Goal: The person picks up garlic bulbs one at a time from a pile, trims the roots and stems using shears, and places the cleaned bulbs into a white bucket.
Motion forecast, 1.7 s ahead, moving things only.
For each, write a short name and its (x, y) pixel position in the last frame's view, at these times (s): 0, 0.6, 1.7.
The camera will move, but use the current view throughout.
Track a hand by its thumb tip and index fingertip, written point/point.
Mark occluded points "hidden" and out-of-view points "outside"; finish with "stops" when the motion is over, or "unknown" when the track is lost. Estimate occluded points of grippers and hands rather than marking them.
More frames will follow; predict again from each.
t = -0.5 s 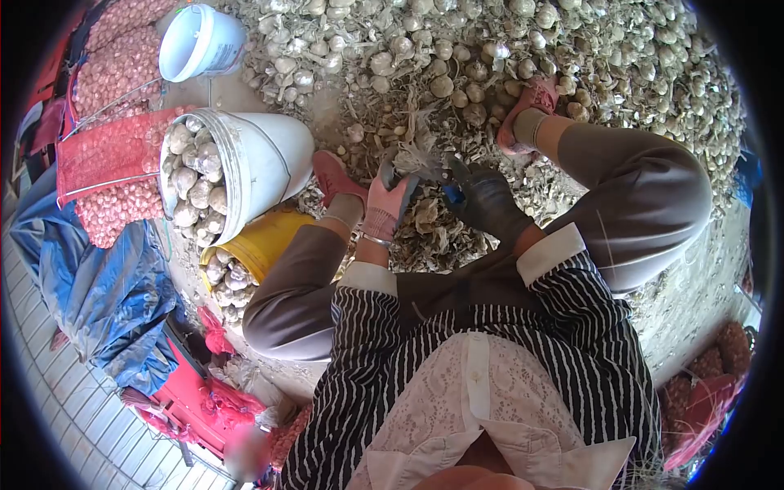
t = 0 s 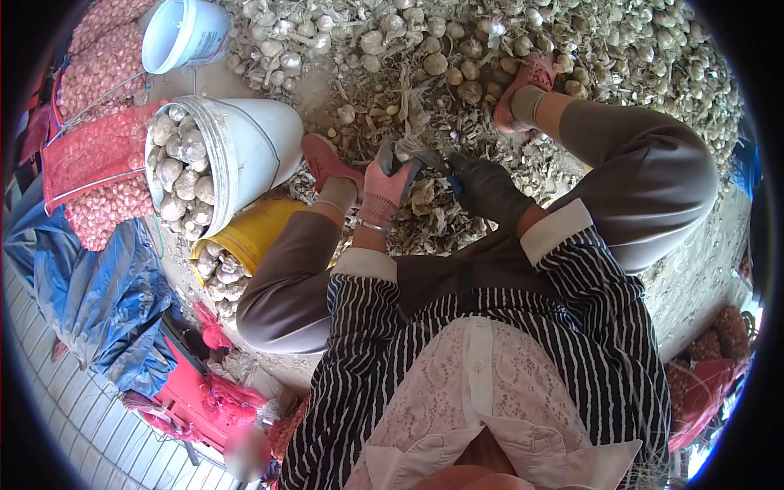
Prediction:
blue-handled shears: (448, 175) (455, 176) (453, 151)
garlic bulb: (407, 149) (372, 142) hidden
left hand: (409, 162)/(399, 144) (365, 148)/(378, 136) (351, 117)/(334, 115)
right hand: (457, 186)/(459, 170) (449, 194)/(459, 172) (436, 162)/(444, 167)

